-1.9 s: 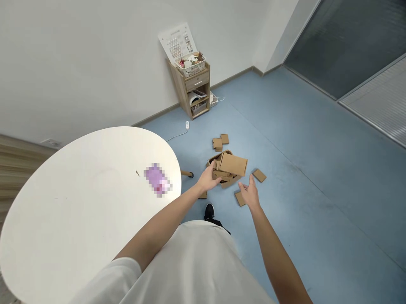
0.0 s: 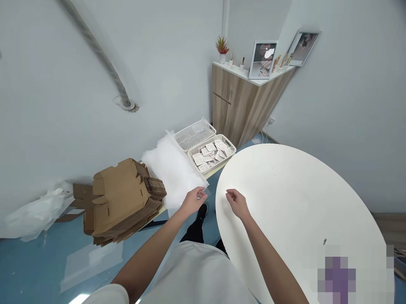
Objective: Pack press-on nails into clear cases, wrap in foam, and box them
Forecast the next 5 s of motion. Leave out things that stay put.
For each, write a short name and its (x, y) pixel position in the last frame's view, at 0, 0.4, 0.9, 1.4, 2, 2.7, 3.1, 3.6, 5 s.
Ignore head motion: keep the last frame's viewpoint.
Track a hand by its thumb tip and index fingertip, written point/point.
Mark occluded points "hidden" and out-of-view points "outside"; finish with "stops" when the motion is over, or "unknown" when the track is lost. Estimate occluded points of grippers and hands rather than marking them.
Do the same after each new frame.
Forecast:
card of pink press-on nails: hidden hidden hidden (208, 153) (226, 165) (258, 218) (265, 230) (258, 228) (230, 189)
left hand: (207, 196)/(206, 190) (204, 155)/(206, 159) (200, 145)/(206, 149) (202, 146)/(206, 149) (220, 166)/(223, 167) (252, 213)/(249, 215) (257, 225)/(254, 226) (253, 218)/(250, 219) (224, 192)/(231, 184)
right hand: (228, 195)/(226, 192) (213, 163)/(215, 158) (208, 155)/(209, 151) (211, 149)/(211, 152) (230, 166)/(229, 170) (269, 227)/(268, 220) (276, 238)/(276, 229) (269, 238)/(269, 238) (230, 197)/(237, 188)

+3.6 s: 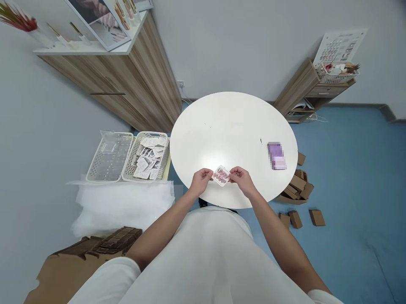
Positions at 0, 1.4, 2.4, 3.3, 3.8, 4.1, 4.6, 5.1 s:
card of pink press-on nails: (221, 177) (190, 169) (186, 165) (183, 158) stops
left hand: (213, 174)/(214, 175) (187, 175)/(187, 165) (184, 175)/(181, 165) (180, 168)/(177, 158) (180, 168)/(177, 158) (176, 174)/(171, 164) (163, 199)/(161, 191) (120, 204)/(120, 196)
right hand: (229, 175)/(231, 175) (194, 175)/(193, 163) (187, 171)/(192, 160) (183, 165)/(189, 154) (184, 164)/(188, 154) (191, 171)/(194, 161) (186, 184)/(184, 180) (138, 183)/(137, 180)

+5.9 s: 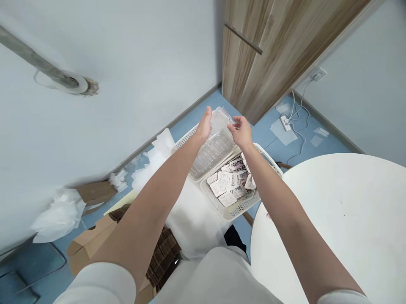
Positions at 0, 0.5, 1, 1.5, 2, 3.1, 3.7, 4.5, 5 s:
clear hinged plastic case: (219, 122) (218, 123) (210, 189) outside outside outside outside outside outside
left hand: (206, 108)/(212, 106) (209, 107)/(217, 108) (201, 188)/(201, 170) outside outside outside outside outside outside
right hand: (228, 126)/(232, 119) (227, 124)/(229, 120) (224, 198)/(230, 185) outside outside outside outside outside outside

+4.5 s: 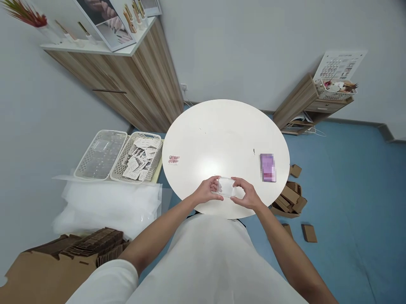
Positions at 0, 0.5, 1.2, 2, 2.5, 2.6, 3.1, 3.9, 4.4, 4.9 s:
clear hinged plastic case: (226, 187) (224, 187) (224, 182) (223, 177) stops
left hand: (223, 202)/(223, 179) (219, 194)/(219, 179) (218, 194)/(217, 184) (217, 186)/(217, 179) (218, 189)/(219, 181) (217, 189)/(219, 180) (217, 189)/(218, 180) (173, 168)/(173, 161) (169, 166)/(171, 155) (168, 166)/(172, 156)
right hand: (233, 198)/(233, 187) (235, 183)/(234, 183) (232, 191)/(232, 185) (230, 189)/(229, 180) (232, 189)/(229, 181) (232, 189)/(230, 180) (231, 190)/(229, 181) (198, 184)/(194, 172) (178, 167)/(179, 155) (178, 167)/(179, 157)

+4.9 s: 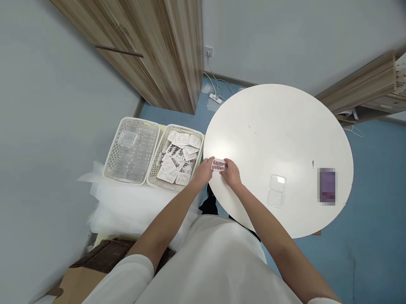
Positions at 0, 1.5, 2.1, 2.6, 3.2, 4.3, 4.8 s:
card of pink press-on nails: (218, 165) (275, 200) (274, 198) (275, 197) (275, 198) (304, 214) (301, 211)
clear hinged plastic case: (277, 191) (277, 191) (277, 191) (277, 190) (277, 192) (307, 208) (303, 211)
left hand: (211, 170)/(215, 158) (268, 207)/(270, 192) (266, 203)/(268, 188) (268, 205)/(266, 187) (271, 205)/(272, 196) (298, 215)/(289, 203) (295, 212)/(286, 201)
right hand: (222, 172)/(223, 160) (278, 209)/(280, 194) (278, 205)/(279, 191) (279, 206)/(281, 190) (283, 204)/(279, 193) (324, 206)/(312, 197) (317, 215)/(310, 204)

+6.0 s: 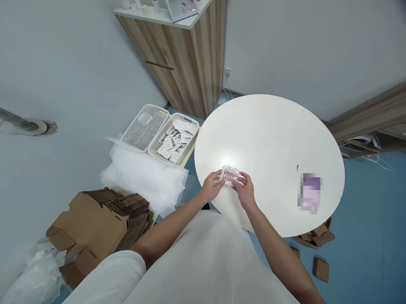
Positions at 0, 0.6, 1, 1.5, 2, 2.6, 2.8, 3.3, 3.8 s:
card of pink press-on nails: (230, 176) (203, 153) (203, 148) stops
clear hinged plastic case: (230, 176) (203, 153) (203, 147) stops
left hand: (225, 180)/(223, 170) (201, 159)/(199, 148) (201, 157)/(199, 145) (201, 158)/(196, 144) (199, 170)/(193, 152) (177, 197)/(167, 188) (167, 196)/(159, 190) (160, 181)/(153, 175) (156, 186)/(148, 174)
right hand: (235, 180)/(239, 174) (206, 156)/(212, 151) (205, 150)/(209, 147) (204, 152)/(207, 147) (207, 164)/(214, 158) (186, 186)/(188, 181) (169, 184)/(171, 180) (152, 173)/(158, 166) (166, 177)/(167, 172)

